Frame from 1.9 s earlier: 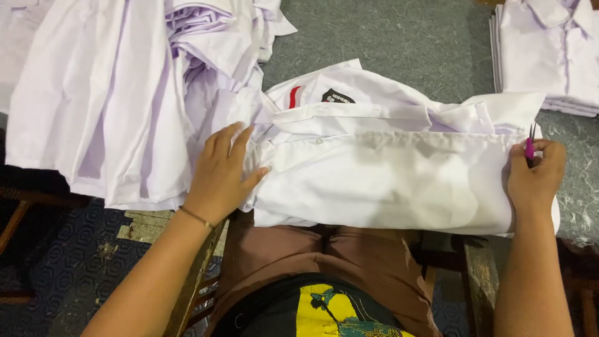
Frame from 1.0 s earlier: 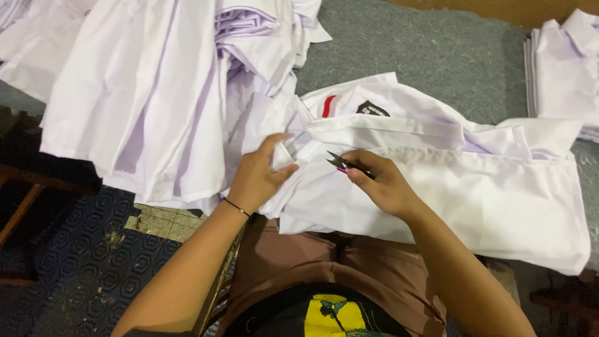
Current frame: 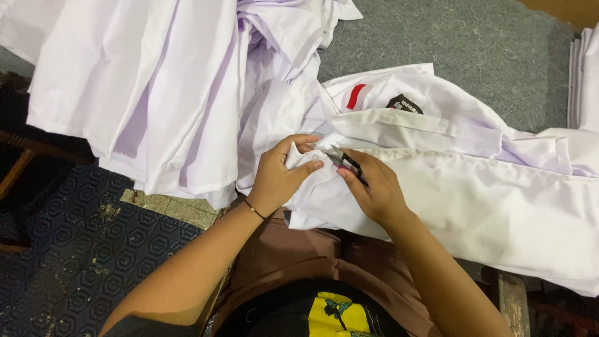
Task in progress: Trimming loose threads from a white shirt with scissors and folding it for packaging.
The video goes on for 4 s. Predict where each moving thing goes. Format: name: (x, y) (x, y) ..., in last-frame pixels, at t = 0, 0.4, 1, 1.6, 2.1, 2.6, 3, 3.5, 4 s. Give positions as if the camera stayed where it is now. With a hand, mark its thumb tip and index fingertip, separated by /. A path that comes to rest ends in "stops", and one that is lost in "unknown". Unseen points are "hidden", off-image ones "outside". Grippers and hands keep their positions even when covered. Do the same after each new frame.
left hand: (320, 161)/(315, 140) (320, 160)/(312, 154) (328, 155)/(318, 158) (319, 156)/(317, 159) (323, 158)/(320, 162) (320, 156)/(315, 167) stops
right hand: (339, 168)/(343, 151) (339, 171)/(342, 159) (340, 172)/(344, 165) (345, 169)/(347, 161) (340, 171)/(342, 165) stops

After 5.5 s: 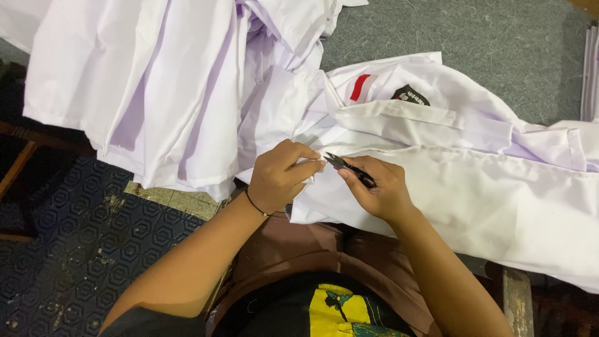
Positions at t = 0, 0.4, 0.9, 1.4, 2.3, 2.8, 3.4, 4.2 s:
left hand: (317, 157)/(319, 169) (319, 158)/(319, 169) (314, 155)/(316, 167) (317, 154)/(317, 168) (320, 156)/(319, 169) (322, 152)/(323, 156) (328, 158)/(317, 153) (330, 157)/(325, 152)

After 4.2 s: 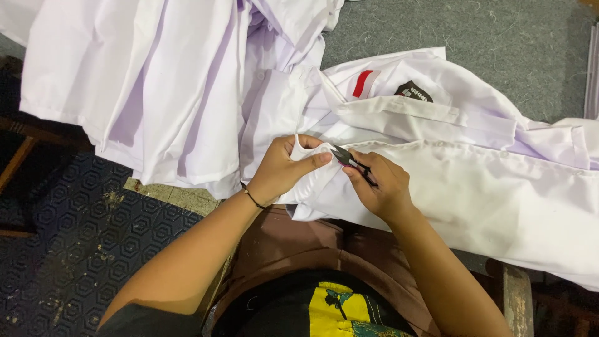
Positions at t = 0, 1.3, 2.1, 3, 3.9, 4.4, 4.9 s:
white shirt with badge and red flag patch: (448, 173) (448, 173) (449, 174) (448, 174) (460, 177) (482, 179) (485, 184)
black and magenta thread snips: (354, 163) (356, 162) (362, 160) (362, 149) (510, 171) (560, 185) (558, 187)
left hand: (332, 154)/(327, 150) (330, 153)/(324, 145) (330, 150)/(329, 142) (326, 149)/(322, 138) (316, 136)/(295, 126) (310, 122)/(312, 81) (350, 122)/(365, 92)
right hand: (346, 166)/(353, 155) (350, 162)/(354, 153) (359, 158)/(359, 149) (374, 151)/(360, 147) (531, 171)/(501, 164) (590, 178)/(552, 168) (585, 180)/(548, 169)

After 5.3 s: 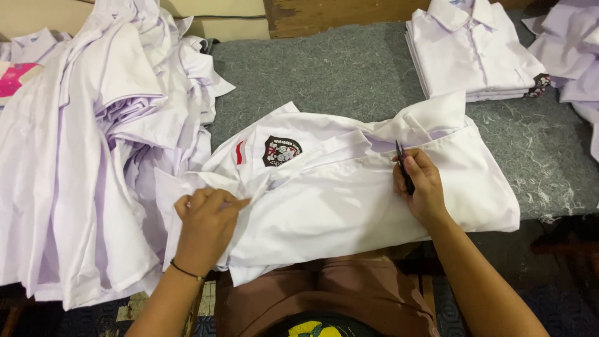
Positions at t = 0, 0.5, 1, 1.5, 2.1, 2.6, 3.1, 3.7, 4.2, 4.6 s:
white shirt with badge and red flag patch: (346, 183) (339, 180) (331, 181) (333, 178) (314, 172) (305, 164) (311, 166) (302, 162) (297, 158) (303, 161)
black and magenta thread snips: (403, 166) (394, 162) (371, 144) (344, 150) (262, 146) (272, 144) (267, 162) (266, 154) (261, 145) (270, 151)
left hand: (235, 209)/(244, 207) (249, 240)/(262, 224) (235, 229)/(245, 217) (256, 183)/(243, 165) (250, 174)/(250, 168) (239, 164)/(241, 160) (247, 172)/(241, 161) (253, 166)/(243, 163) (254, 167)/(249, 165) (258, 172)/(259, 170)
right hand: (408, 156)/(395, 158) (386, 155)/(376, 170) (363, 139)/(362, 154) (332, 145)/(331, 164) (250, 146)/(259, 149) (257, 148)/(266, 147) (264, 163)/(261, 157) (252, 155)/(255, 158) (248, 154)/(245, 147) (276, 162)/(258, 141)

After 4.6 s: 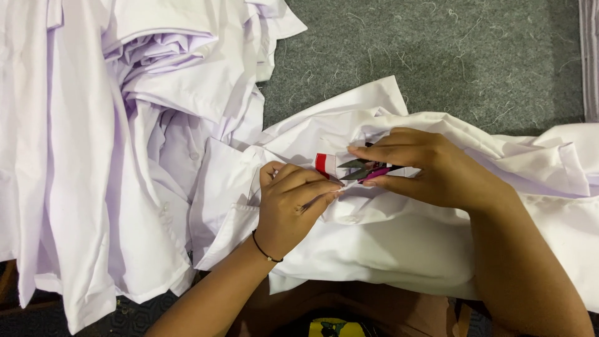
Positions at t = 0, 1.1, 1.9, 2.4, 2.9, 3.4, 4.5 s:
black and magenta thread snips: (368, 169) (368, 182) (368, 181) (374, 174) (400, 122) (405, 100) (486, 54)
left hand: (337, 189)/(340, 187) (336, 191)/(340, 194) (338, 191)/(340, 194) (339, 191)/(337, 192) (337, 190)/(328, 194) (321, 182)/(313, 194) (288, 167)/(286, 158)
right hand: (372, 187)/(352, 151) (371, 192)/(350, 180) (369, 191)/(352, 181) (373, 188)/(356, 166) (396, 128)/(388, 112) (407, 108)/(401, 92) (473, 72)/(501, 55)

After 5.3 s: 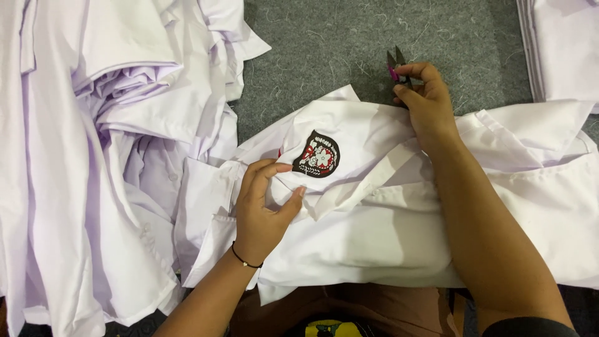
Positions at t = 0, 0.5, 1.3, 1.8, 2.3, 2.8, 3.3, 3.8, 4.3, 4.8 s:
white shirt with badge and red flag patch: (393, 190) (392, 191) (392, 190) (395, 191) (404, 194) (403, 198) (395, 211) (393, 217) (392, 218) (395, 263)
black and magenta thread snips: (399, 71) (397, 71) (393, 72) (393, 72) (385, 82) stops
left hand: (300, 188)/(289, 169) (290, 183)/(300, 158) (296, 165)/(296, 165) (267, 136)/(271, 156) (265, 128)/(259, 91) (230, 181)/(221, 170) (212, 267)/(198, 217) (247, 290)/(223, 250) (250, 308)/(240, 259) (204, 308)/(183, 264)
right hand: (399, 87)/(399, 73) (401, 89)/(402, 71) (398, 84)/(399, 71) (395, 86)/(398, 72) (386, 94)/(392, 79) (420, 134)/(427, 110) (525, 203)/(532, 172) (587, 248)/(592, 240) (588, 262)/(583, 261) (555, 230)/(560, 193)

